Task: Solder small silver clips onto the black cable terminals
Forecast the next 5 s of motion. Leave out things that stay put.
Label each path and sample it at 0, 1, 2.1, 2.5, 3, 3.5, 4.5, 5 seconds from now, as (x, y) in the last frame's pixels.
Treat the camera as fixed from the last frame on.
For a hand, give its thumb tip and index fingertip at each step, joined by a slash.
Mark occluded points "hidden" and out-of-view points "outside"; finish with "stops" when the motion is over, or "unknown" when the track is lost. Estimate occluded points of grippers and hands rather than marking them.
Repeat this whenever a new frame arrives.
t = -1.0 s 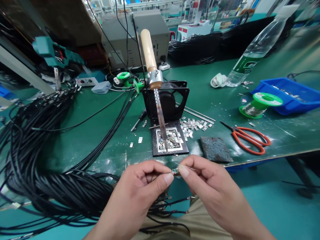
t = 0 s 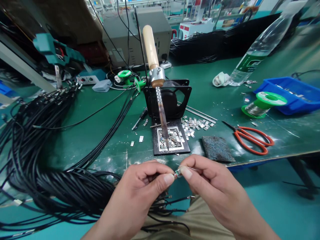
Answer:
black cable with metal terminal: (177, 173) (173, 163) (171, 155) (170, 153) stops
short piece of solder wire: (192, 169) (186, 159) (183, 152) (183, 150) stops
left hand: (177, 173)/(181, 182) (174, 162)/(176, 176) (171, 154)/(170, 165) (172, 155)/(169, 165) (171, 152)/(167, 164) (174, 153)/(166, 161) (170, 150)/(166, 159) (171, 151)/(166, 159)
right hand: (180, 166)/(182, 182) (176, 156)/(179, 175) (174, 148)/(177, 166) (173, 146)/(176, 164) (171, 146)/(176, 163) (172, 145)/(176, 164) (171, 145)/(175, 162) (172, 144)/(175, 162)

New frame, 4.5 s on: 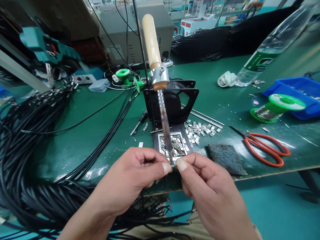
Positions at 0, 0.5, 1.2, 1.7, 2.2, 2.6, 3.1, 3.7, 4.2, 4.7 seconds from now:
short piece of solder wire: (189, 163) (189, 163) (189, 163) (189, 163) (189, 164) (189, 163) (190, 167) (191, 171) (186, 166) (186, 167)
left hand: (174, 165)/(169, 174) (175, 165)/(169, 175) (173, 166)/(168, 175) (174, 165)/(168, 175) (173, 165)/(168, 175) (173, 166)/(168, 176) (178, 169)/(169, 178) (182, 175)/(172, 179) (177, 167)/(170, 175) (175, 168)/(168, 176)
right hand: (176, 158)/(180, 179) (176, 158)/(179, 178) (175, 160)/(180, 180) (177, 159)/(180, 179) (177, 159)/(181, 180) (177, 159)/(180, 179) (177, 161)/(177, 178) (180, 168)/(177, 175) (189, 170)/(182, 173) (192, 168)/(186, 170)

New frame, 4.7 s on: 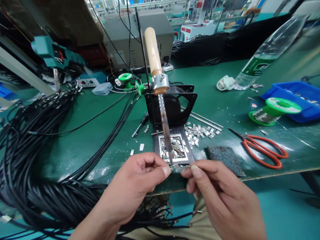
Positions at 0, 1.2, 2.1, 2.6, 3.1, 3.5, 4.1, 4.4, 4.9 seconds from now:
left hand: (175, 168)/(168, 176) (180, 166)/(167, 175) (180, 170)/(167, 173) stops
right hand: (192, 168)/(186, 171) (182, 174)/(182, 180) (182, 173)/(181, 180) (181, 169)/(181, 178) stops

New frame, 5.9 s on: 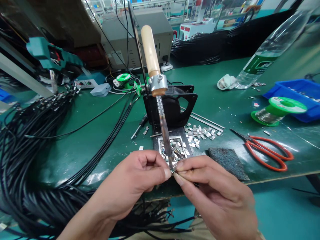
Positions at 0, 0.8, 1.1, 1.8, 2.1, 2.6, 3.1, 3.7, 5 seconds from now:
black cable with metal terminal: (173, 171) (173, 171) (172, 172) (180, 203) (191, 229) outside outside (159, 196) outside
dark gray cleaning pad: (228, 163) (228, 163) (228, 163) (228, 163) (228, 163) (228, 163) (234, 173) (172, 185) (219, 172)
short piece of solder wire: (184, 177) (184, 177) (184, 178) (197, 219) outside hidden hidden hidden hidden
left hand: (178, 178)/(166, 176) (176, 177)/(166, 176) (176, 177)/(167, 177) (193, 213)/(172, 212) (197, 239)/(176, 239) outside outside (166, 210)/(158, 215) outside
right hand: (181, 174)/(180, 184) (180, 174)/(179, 184) (181, 176)/(181, 187) (193, 212)/(191, 235) (217, 239)/outside (228, 165)/(236, 165) (245, 174)/(245, 182) (184, 183)/(186, 189) outside

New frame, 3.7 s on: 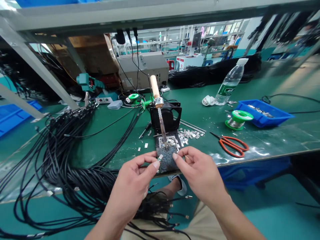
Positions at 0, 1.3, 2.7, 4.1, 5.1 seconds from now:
black cable with metal terminal: (160, 158) (182, 191) (175, 179) (173, 183) (172, 180)
dark gray cleaning pad: (167, 159) (200, 154) stops
left hand: (163, 160)/(159, 171) (182, 190)/(182, 201) (176, 177)/(175, 181) (169, 186)/(172, 188) (166, 183)/(171, 183)
right hand: (174, 155)/(177, 163) (183, 187)/(181, 197) (177, 173)/(181, 192) (174, 177)/(177, 196) (173, 176)/(176, 194)

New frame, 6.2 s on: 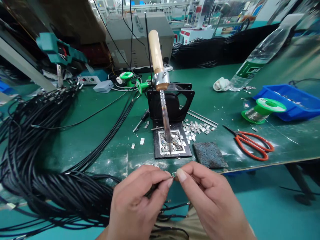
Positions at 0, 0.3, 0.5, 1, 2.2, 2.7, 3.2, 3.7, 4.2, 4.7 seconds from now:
black cable with metal terminal: (174, 175) (173, 165) (172, 160) (172, 156) stops
left hand: (167, 177)/(173, 182) (166, 167)/(173, 172) (164, 162)/(171, 166) (161, 159)/(170, 160) (159, 158)/(168, 158) (158, 159)/(169, 158) (158, 158)/(169, 157) stops
right hand: (177, 168)/(180, 189) (176, 159)/(177, 177) (176, 155)/(175, 171) (177, 152)/(175, 168) (177, 151)/(175, 168) (176, 150)/(176, 167) (177, 151)/(176, 168) (176, 149)/(176, 167) (176, 150)/(176, 168) (176, 152)/(178, 170)

